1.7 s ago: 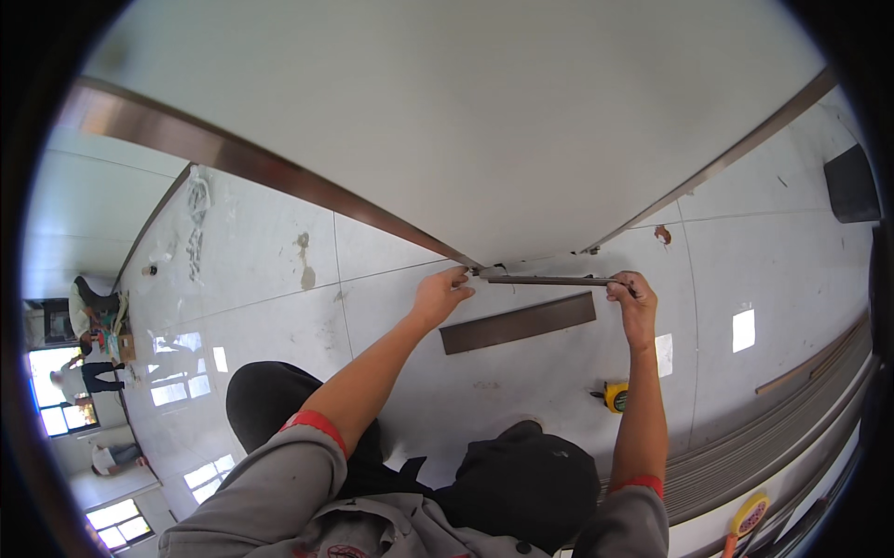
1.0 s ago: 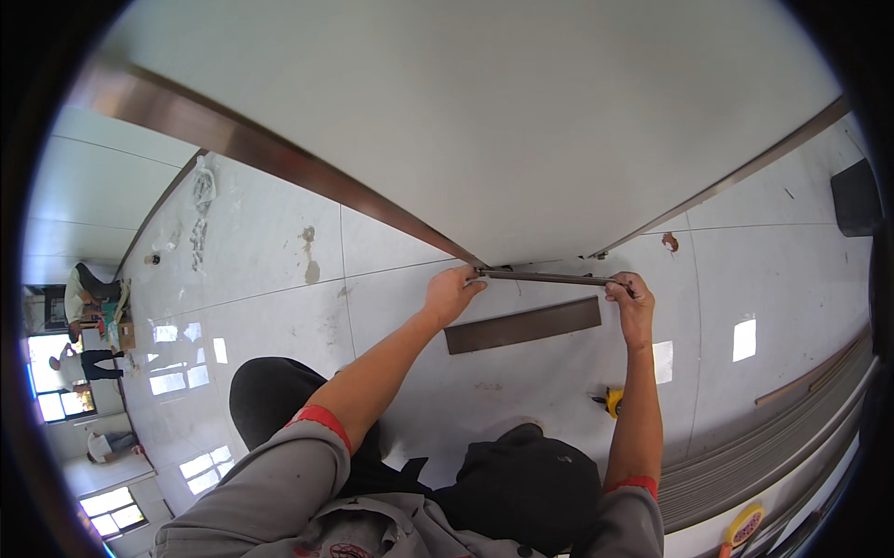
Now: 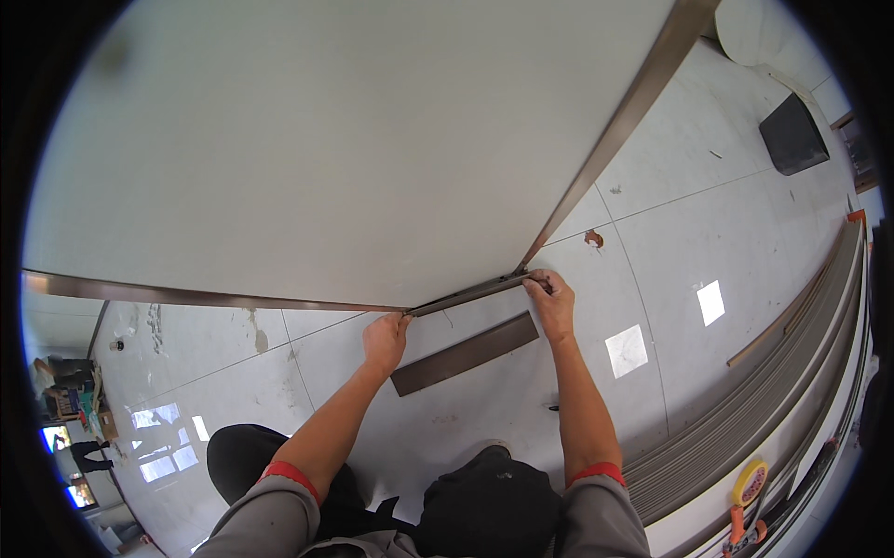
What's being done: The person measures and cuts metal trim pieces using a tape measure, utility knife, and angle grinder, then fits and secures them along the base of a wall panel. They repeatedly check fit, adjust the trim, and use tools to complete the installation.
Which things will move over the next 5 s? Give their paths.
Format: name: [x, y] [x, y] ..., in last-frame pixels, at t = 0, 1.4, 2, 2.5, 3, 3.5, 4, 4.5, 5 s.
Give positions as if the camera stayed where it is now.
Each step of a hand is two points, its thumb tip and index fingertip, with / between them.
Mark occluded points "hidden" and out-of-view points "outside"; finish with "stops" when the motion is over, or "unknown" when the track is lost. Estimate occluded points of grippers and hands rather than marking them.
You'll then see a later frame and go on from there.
right hand: [526, 283]/[529, 278] [529, 280]/[534, 276] [528, 279]/[531, 276] [524, 279]/[528, 274] [525, 281]/[527, 273] [530, 277]/[530, 270] [529, 271]/[528, 260] [527, 275]/[528, 270] [521, 277]/[524, 276]

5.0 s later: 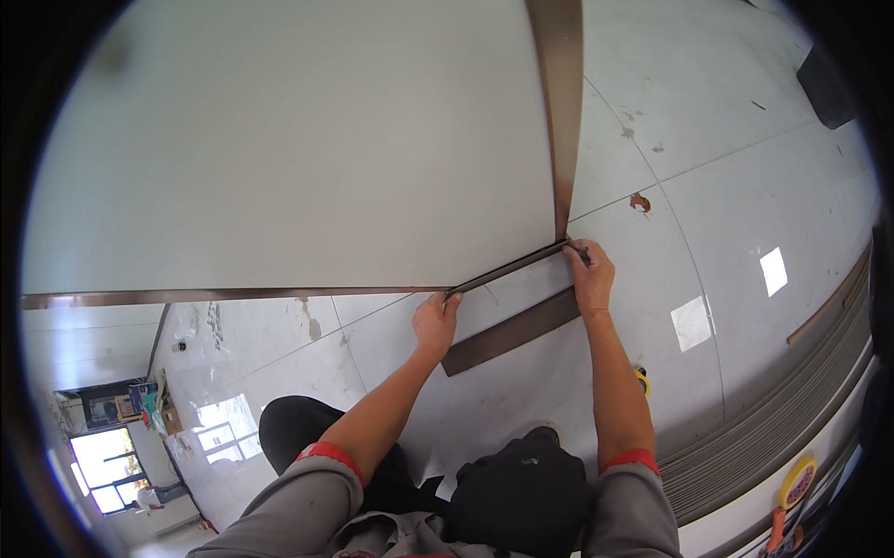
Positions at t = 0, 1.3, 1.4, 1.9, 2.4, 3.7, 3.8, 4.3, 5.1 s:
short dark pen-like metal piece: [581, 254] [581, 245] [579, 246] [580, 245] [580, 245] [578, 235] [579, 234] [573, 231] [572, 241]
right hand: [567, 250]/[571, 248] [569, 244]/[568, 235] [569, 244]/[568, 236] [569, 245]/[568, 236] [570, 244]/[568, 237] [568, 236]/[567, 233] [568, 235]/[567, 233] [570, 237]/[565, 227] [571, 242]/[566, 234]

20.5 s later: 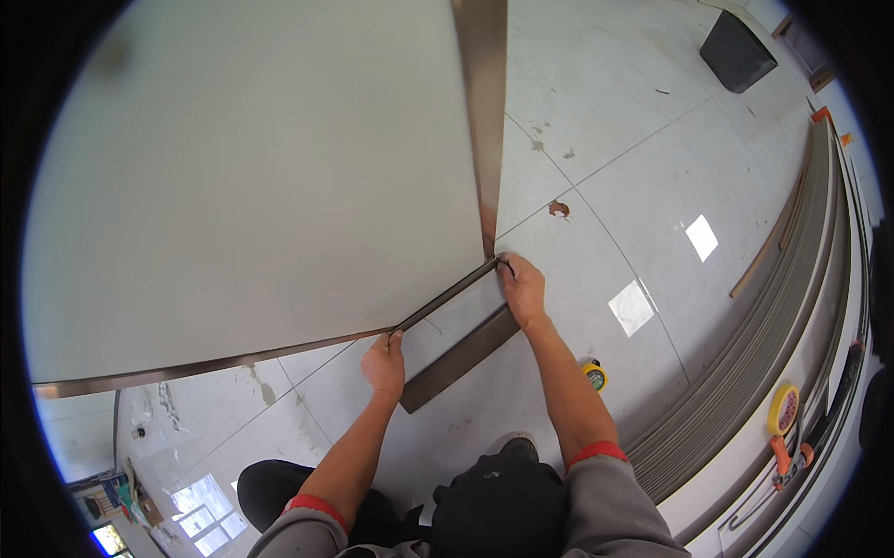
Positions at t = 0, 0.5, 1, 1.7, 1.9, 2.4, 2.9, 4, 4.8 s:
short dark pen-like metal piece: [507, 266] [502, 269] [510, 270] [504, 264] [510, 261] [527, 247] [531, 245] [526, 242] [524, 261]
right hand: [501, 267]/[501, 260] [499, 266]/[499, 262] [503, 270]/[499, 261] [497, 267]/[499, 257] [499, 265]/[502, 256] [518, 259]/[525, 250] [496, 268]/[499, 264] [523, 251]/[533, 246] [512, 264]/[509, 255]

